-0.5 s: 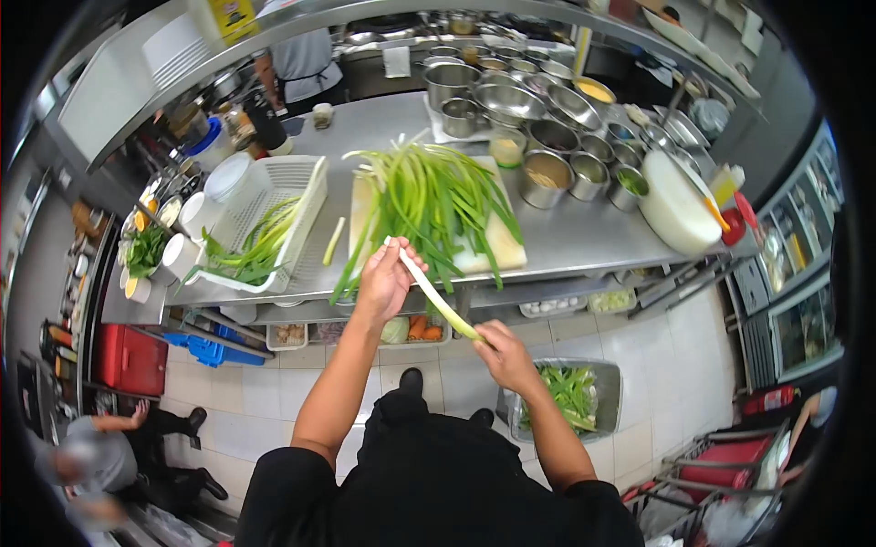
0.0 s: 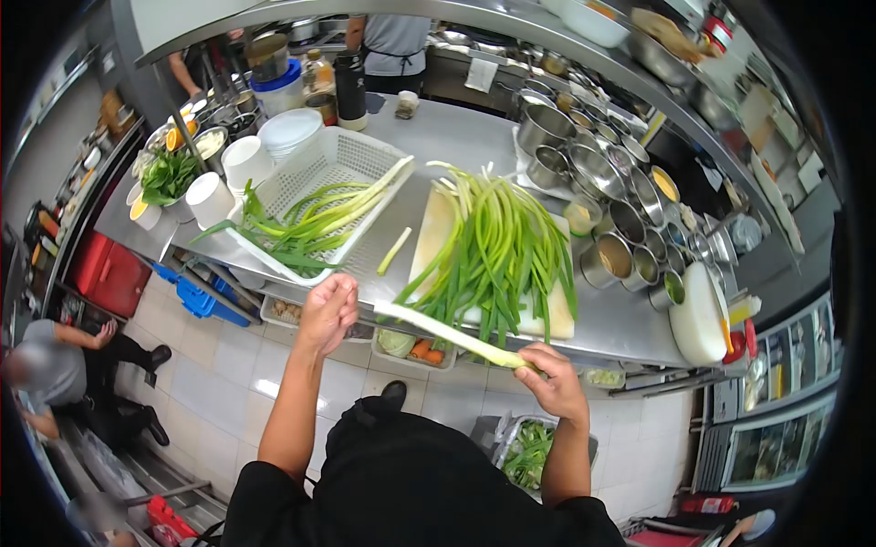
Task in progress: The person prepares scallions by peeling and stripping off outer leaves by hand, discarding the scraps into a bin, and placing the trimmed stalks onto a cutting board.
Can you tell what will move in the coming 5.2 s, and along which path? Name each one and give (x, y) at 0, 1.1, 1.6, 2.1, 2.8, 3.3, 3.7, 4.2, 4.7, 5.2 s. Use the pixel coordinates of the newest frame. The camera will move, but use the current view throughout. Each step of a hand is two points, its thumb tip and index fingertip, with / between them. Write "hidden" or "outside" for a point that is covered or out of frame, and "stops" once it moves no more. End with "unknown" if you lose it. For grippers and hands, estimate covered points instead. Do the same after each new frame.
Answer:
single trimmed scallion stalk: (454, 336) (509, 247) (512, 253) hidden hidden hidden hidden hidden hidden hidden
pair of long scallions: (326, 219) (330, 211) (335, 220) (289, 147) (101, 215) (224, 228) (591, 335) (637, 396) (636, 415) (623, 416)
left hand: (349, 282)/(352, 289) (333, 204)/(337, 191) (346, 215)/(343, 207) (306, 146)/(308, 137) (111, 194)/(113, 182) (231, 211)/(247, 199) (639, 323)/(642, 308) (671, 386)/(670, 384) (667, 402)/(665, 404) (648, 391)/(647, 398)
right hand: (519, 370)/(519, 357) (536, 262)/(538, 256) (567, 344)/(564, 347) (487, 183)/(489, 180) (391, 146)/(392, 146) (502, 220)/(500, 223) (575, 438)/(574, 434) (597, 467)/(595, 465) (637, 462)/(628, 457) (628, 478)/(617, 477)

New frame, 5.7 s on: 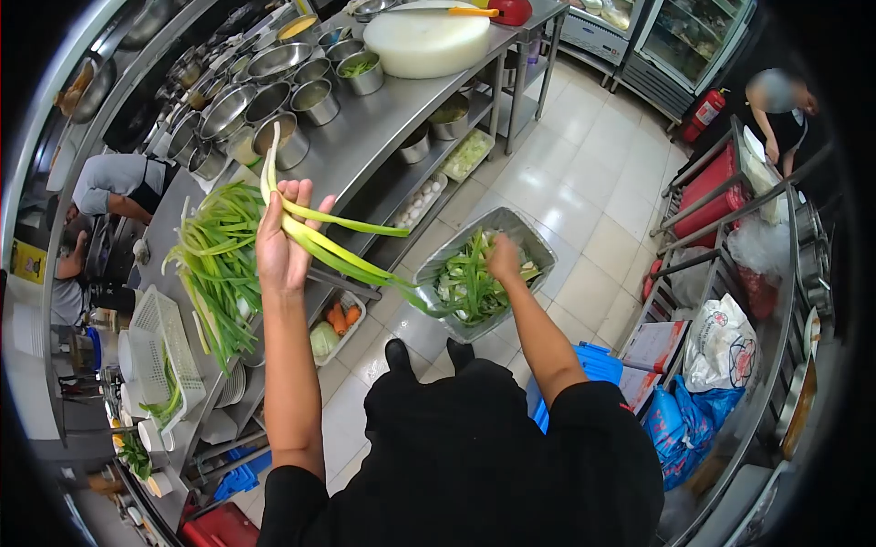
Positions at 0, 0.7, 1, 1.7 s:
pair of long scallions: (300, 226) (341, 221) (332, 231) (286, 246)
left hand: (270, 197)/(282, 188) (319, 192)/(331, 185) (301, 207)/(311, 203) (246, 233)/(257, 230)
right hand: (485, 250)/(494, 237) (420, 270)/(416, 277) (420, 244)/(411, 254) (404, 250)/(395, 258)

